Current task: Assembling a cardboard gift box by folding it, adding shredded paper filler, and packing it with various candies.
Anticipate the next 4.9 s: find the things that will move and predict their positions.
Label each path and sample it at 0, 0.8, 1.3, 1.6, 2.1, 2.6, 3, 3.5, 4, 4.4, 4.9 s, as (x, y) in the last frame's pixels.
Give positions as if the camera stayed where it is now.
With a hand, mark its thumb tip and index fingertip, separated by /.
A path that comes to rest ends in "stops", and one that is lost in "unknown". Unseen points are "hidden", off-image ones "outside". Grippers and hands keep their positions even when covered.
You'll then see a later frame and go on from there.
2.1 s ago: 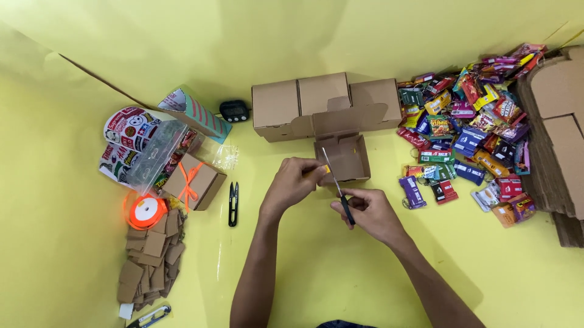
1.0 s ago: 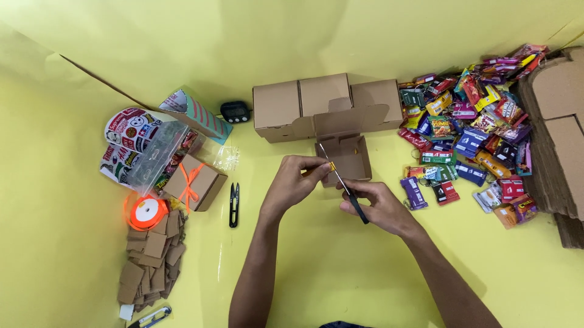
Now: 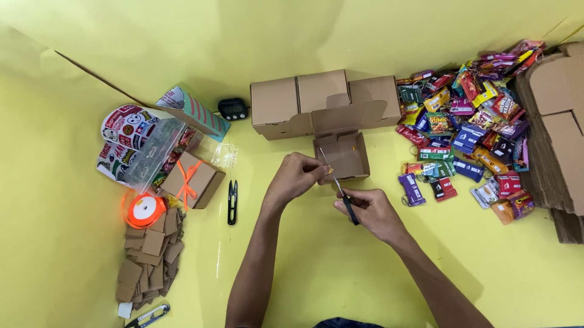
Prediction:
folded yellow paper strip: (328, 170) (326, 157) (329, 164) (332, 166) (331, 168) (329, 173) (328, 171) (325, 157) (330, 168) stops
left hand: (323, 173)/(324, 185) (322, 161)/(329, 159) (323, 165)/(331, 167) (327, 167)/(336, 166) (325, 170)/(335, 165) (324, 177)/(330, 177) (322, 174)/(330, 173) (320, 159)/(327, 160) (324, 168)/(333, 171) stops
right hand: (337, 206)/(333, 197) (335, 212)/(335, 188) (335, 210)/(337, 189) (337, 211)/(335, 191) (337, 207)/(335, 193) (333, 211)/(333, 209) (332, 210)/(332, 208) (333, 209)/(333, 185) (336, 206)/(336, 194) stops

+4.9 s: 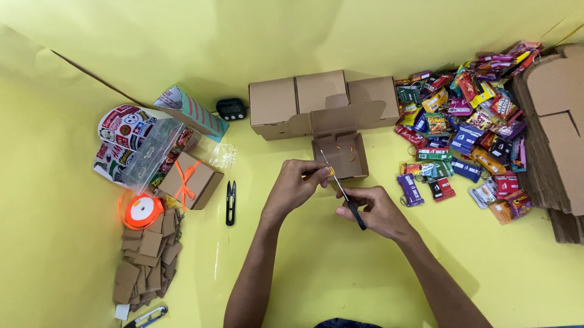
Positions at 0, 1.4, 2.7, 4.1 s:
left hand: (326, 169)/(334, 174) (321, 167)/(330, 171) (328, 173)/(337, 176) (321, 165)/(328, 164)
right hand: (338, 211)/(334, 192) (333, 211)/(335, 209) (340, 213)/(336, 197) (337, 210)/(337, 200)

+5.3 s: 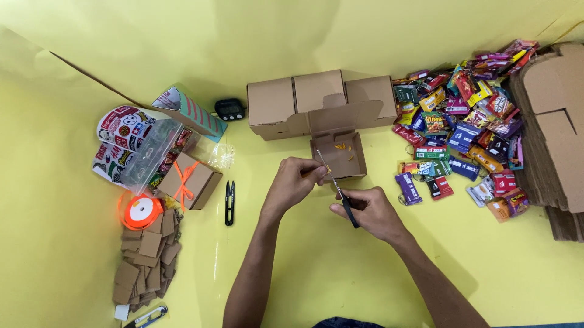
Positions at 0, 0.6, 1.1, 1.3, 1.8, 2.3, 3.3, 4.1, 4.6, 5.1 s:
black-handled scissors: (339, 191) (345, 187) (343, 186) (343, 188) (342, 191) (339, 197) (275, 190) (270, 193) stops
folded yellow paper strip: (327, 169) (323, 160) (327, 164) (328, 167) (328, 171) (326, 174) (259, 205) (259, 200) stops
left hand: (322, 171)/(330, 174) (320, 163)/(325, 166) (322, 165)/(330, 165) (324, 169)/(332, 170) (324, 171)/(332, 172) (320, 176)/(323, 185) (261, 177)/(265, 179) (274, 164)/(272, 160) (324, 167)/(322, 157) (323, 161)/(319, 158)
right hand: (335, 208)/(332, 199) (337, 204)/(338, 199) (335, 204)/(335, 186) (335, 206)/(334, 192) (337, 210)/(334, 196) (332, 211)/(335, 214) (282, 208)/(284, 203) (306, 182)/(299, 182) (356, 153)/(347, 150) (347, 158)/(339, 152)

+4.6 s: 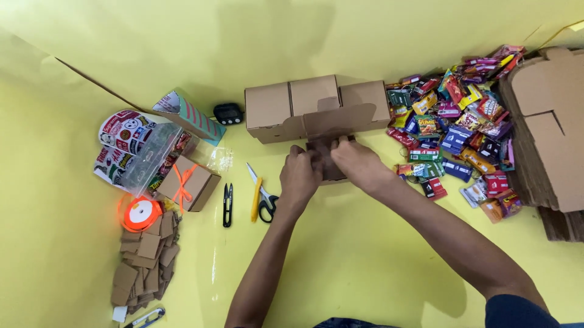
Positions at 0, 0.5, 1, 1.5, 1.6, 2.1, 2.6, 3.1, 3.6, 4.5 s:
bunch of yellow paper snippets: hidden hidden hidden (335, 176) (334, 187) (334, 194) stops
single yellow paper snippet: hidden hidden hidden (312, 151) (307, 152) (319, 158) (322, 145) (326, 141) (327, 138) (319, 144)
left hand: (319, 167)/(317, 158) (318, 162)/(314, 159) (317, 160)/(317, 158) (308, 154)/(309, 155) (303, 155)/(303, 156) (314, 163)/(315, 162) (311, 152)/(313, 149) (330, 145)/(329, 136) (324, 140)/(324, 136) (316, 145)/(319, 141)
right hand: (350, 154)/(342, 151) (342, 159)/(334, 154) (333, 159)/(332, 160) (339, 181)/(341, 185) (337, 186)/(341, 191) (318, 167)/(319, 158) (327, 138)/(320, 149) (330, 132)/(323, 139) (334, 128)/(329, 136) (325, 139)/(316, 141)

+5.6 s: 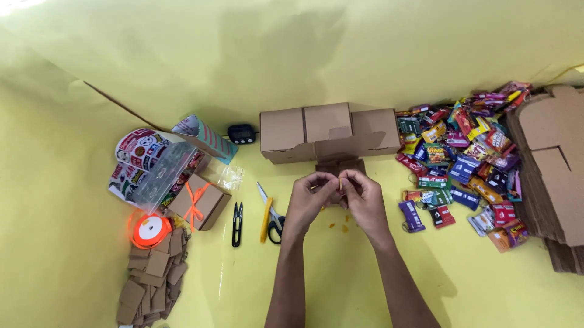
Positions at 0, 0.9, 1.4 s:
left hand: (335, 186)/(337, 180) (332, 178)/(332, 165) (332, 185)/(334, 175)
right hand: (344, 180)/(337, 182) (338, 177)/(328, 173) (335, 178)/(332, 176)

